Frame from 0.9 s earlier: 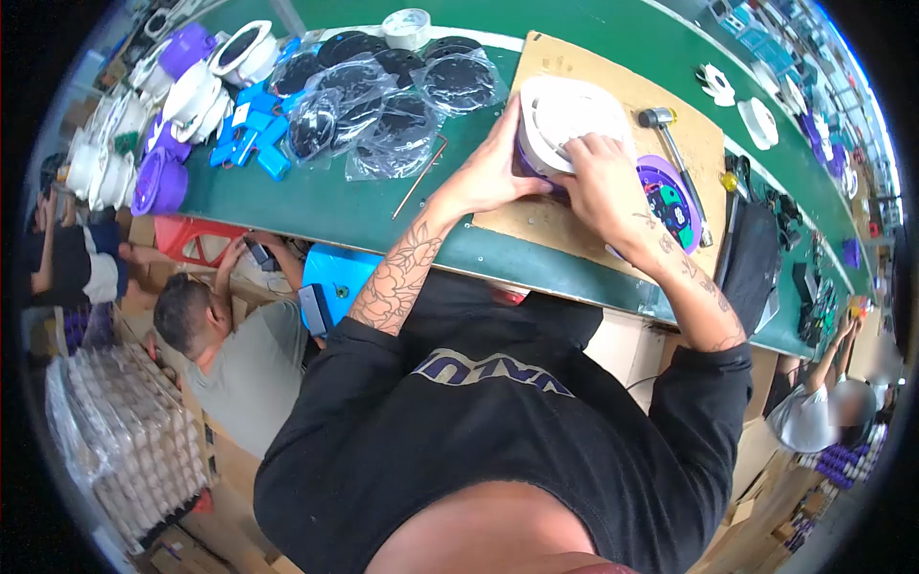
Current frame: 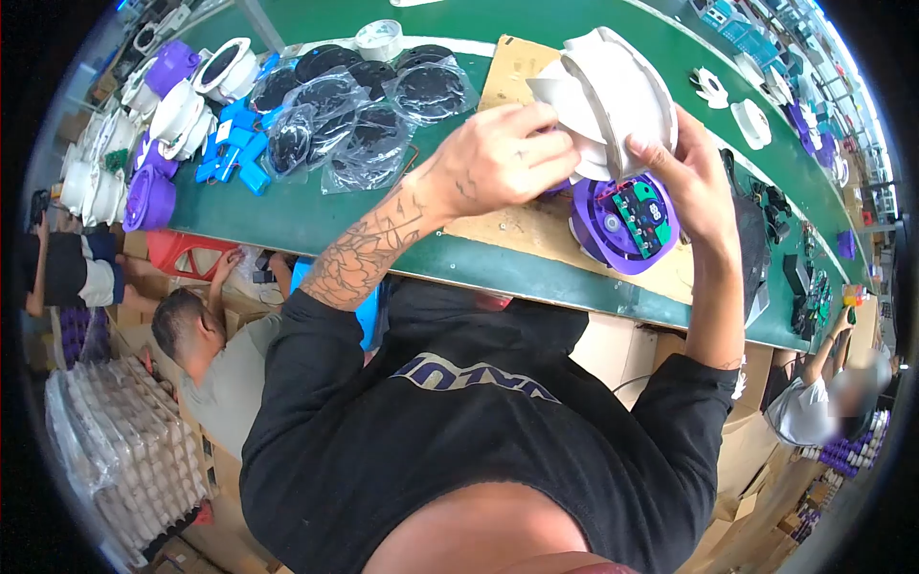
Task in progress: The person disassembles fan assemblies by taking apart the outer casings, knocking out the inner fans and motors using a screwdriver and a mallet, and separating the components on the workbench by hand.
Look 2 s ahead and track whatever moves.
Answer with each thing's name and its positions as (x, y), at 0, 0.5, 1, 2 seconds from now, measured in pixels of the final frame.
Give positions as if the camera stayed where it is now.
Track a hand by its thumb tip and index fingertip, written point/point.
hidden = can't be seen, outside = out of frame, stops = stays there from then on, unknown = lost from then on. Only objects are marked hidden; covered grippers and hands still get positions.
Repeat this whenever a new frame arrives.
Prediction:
white round fan housing: (609, 103) (601, 80) (544, 127) (566, 133)
red-handled screwdriver: hidden (464, 188) (464, 160) (536, 80)
left hand: (545, 164)/(577, 151) (518, 96)/(528, 77) (480, 151)/(475, 137) (554, 85)/(550, 74)
right hand: (636, 134)/(634, 103) (620, 122)/(630, 94) (538, 180)/(543, 157) (666, 177)/(672, 176)

